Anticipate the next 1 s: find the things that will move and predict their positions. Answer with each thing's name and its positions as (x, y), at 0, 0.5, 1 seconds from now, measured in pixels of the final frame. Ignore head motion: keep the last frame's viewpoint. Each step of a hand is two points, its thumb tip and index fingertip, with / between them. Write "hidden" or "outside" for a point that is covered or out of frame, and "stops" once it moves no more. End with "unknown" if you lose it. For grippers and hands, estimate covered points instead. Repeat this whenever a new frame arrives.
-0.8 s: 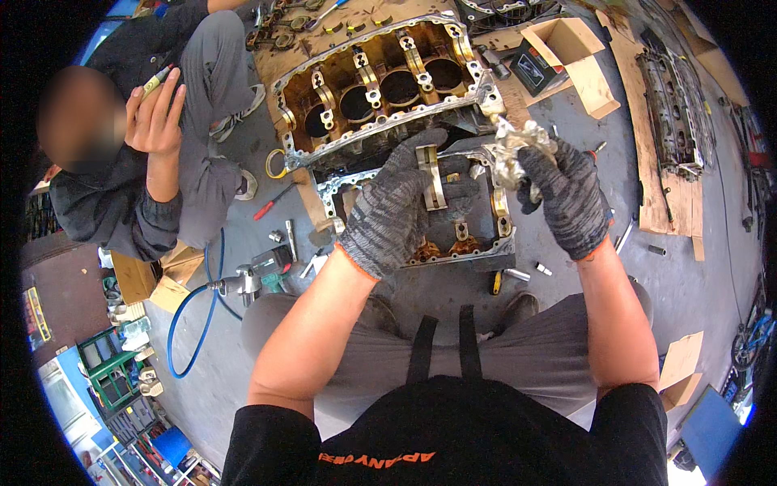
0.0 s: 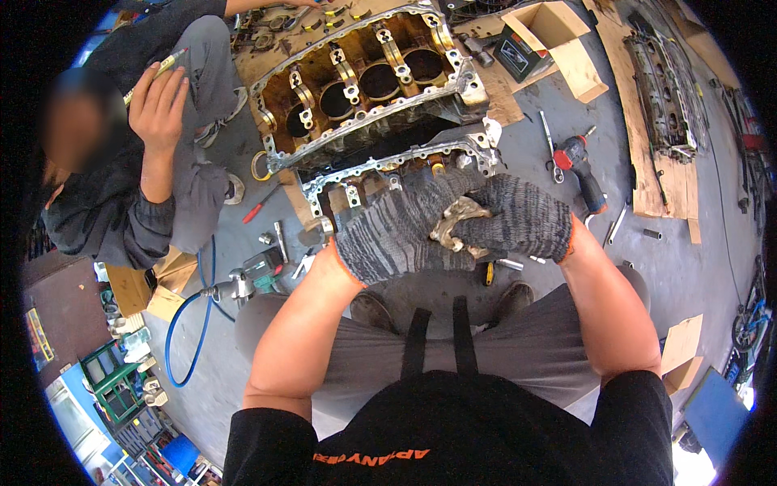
curved metal bearing shell: (422, 162) (431, 157) (366, 128)
dirty crumpled white rag: (458, 224) (552, 97) hidden
left hand: (470, 256)/(484, 183) (459, 177)/(447, 145) (373, 161)/(393, 113)
right hand: (456, 241)/(443, 217) (545, 104)/(552, 90) (482, 194)/(496, 183)

